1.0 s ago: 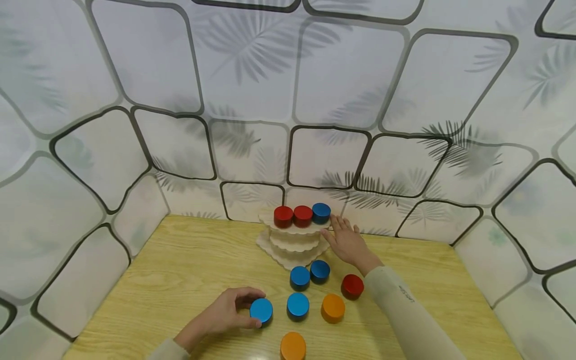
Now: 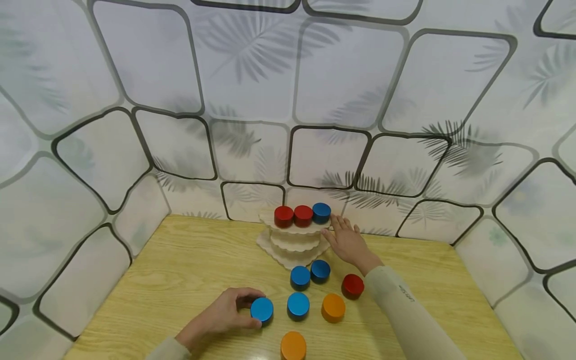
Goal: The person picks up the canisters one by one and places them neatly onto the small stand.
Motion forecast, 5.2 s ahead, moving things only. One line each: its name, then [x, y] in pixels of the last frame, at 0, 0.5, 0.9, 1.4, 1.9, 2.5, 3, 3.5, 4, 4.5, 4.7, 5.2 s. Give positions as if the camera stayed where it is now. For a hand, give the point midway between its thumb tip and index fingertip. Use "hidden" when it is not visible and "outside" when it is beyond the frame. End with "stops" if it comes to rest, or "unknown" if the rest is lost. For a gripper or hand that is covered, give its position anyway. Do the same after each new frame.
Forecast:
blue round canister: [262, 311] [261, 305] [255, 285] [250, 255] [252, 236] [257, 222] [260, 215] [263, 214] [265, 211] stops
left hand: [264, 307] [263, 301] [258, 281] [252, 252] [254, 232] [257, 219] [261, 213] [264, 211] [265, 208] stops

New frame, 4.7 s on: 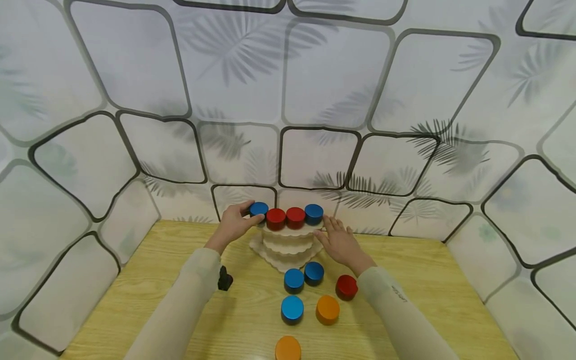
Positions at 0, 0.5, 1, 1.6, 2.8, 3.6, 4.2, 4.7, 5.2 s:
left hand: [259, 208] [259, 207] [258, 205] [249, 216] [274, 268] [287, 275] [291, 276] stops

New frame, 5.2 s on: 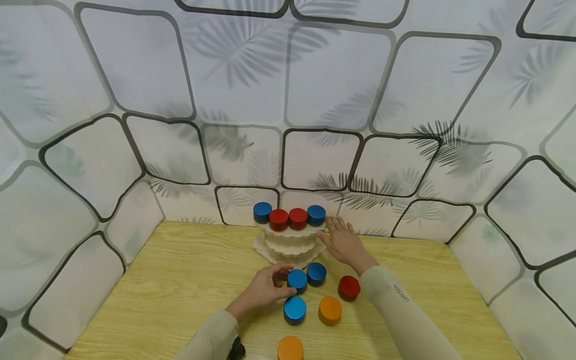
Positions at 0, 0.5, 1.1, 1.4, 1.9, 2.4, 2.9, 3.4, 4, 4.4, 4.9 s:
blue round canister: [297, 281] [297, 281] [296, 280] [296, 275] [297, 264] [299, 257] [301, 253] [301, 250] [302, 249] [303, 246] [304, 243]
left hand: [295, 277] [295, 277] [296, 277] [297, 273] [297, 262] [299, 255] [301, 251] [301, 248] [299, 248] stops

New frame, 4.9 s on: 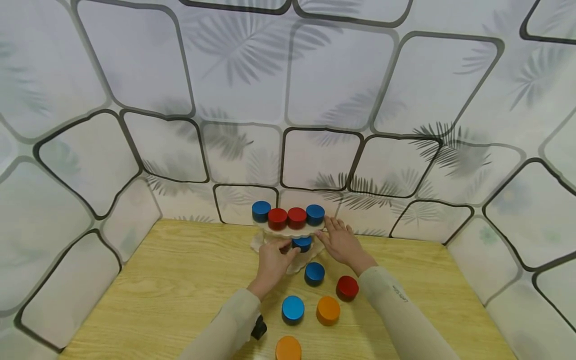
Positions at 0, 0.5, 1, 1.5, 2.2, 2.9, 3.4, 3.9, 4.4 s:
left hand: [296, 245] [296, 243] [294, 246] [295, 260] [293, 287] [294, 303] stops

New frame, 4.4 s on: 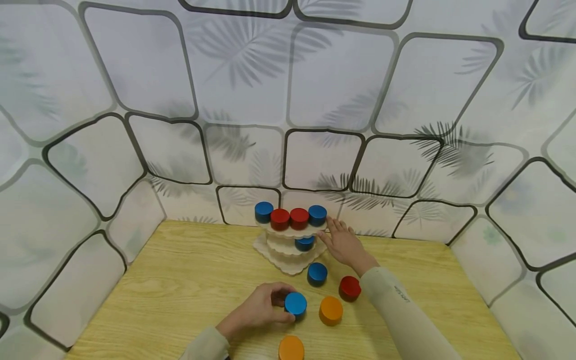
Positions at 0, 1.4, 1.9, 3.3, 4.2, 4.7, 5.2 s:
blue round canister: [295, 306] [283, 255] [284, 251] [286, 245] stops
left hand: [296, 303] [285, 254] [287, 249] [288, 244] [288, 251] [288, 250] [287, 246]

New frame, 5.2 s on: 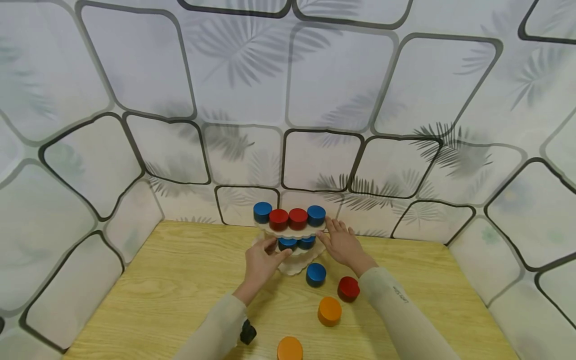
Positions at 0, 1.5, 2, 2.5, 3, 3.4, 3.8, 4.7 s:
orange round canister: [290, 350] [290, 350] [290, 350] [291, 349] [291, 349] [291, 348] [290, 342] [266, 273]
left hand: [286, 246] [289, 329] [290, 341] [291, 342] [291, 344] [291, 343] [289, 338] [268, 271]

